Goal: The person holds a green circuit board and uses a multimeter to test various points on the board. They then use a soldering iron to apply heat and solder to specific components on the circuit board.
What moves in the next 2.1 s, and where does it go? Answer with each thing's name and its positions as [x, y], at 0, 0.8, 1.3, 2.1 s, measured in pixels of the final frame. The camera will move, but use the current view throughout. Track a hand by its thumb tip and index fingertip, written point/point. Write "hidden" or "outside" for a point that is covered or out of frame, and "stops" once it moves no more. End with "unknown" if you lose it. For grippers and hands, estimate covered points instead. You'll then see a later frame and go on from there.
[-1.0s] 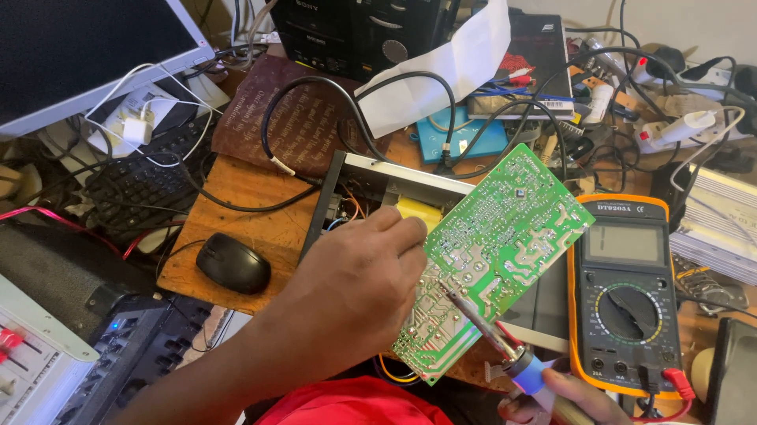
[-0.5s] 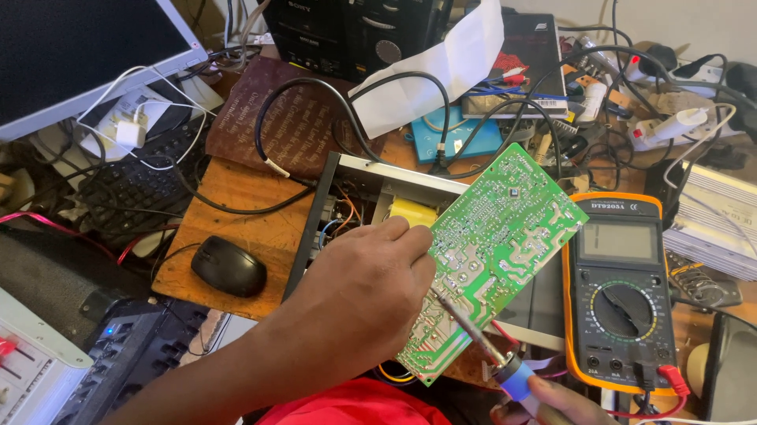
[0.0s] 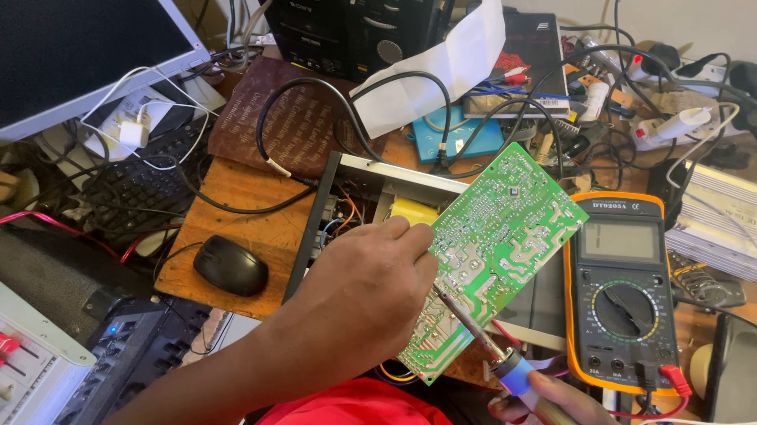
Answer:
soldering iron with blue collar: [509, 367] [517, 365] [523, 364] [521, 359]
left hand: [410, 268]/[406, 292] [423, 274]/[415, 295] [423, 279]/[430, 284] [408, 282]/[428, 287]

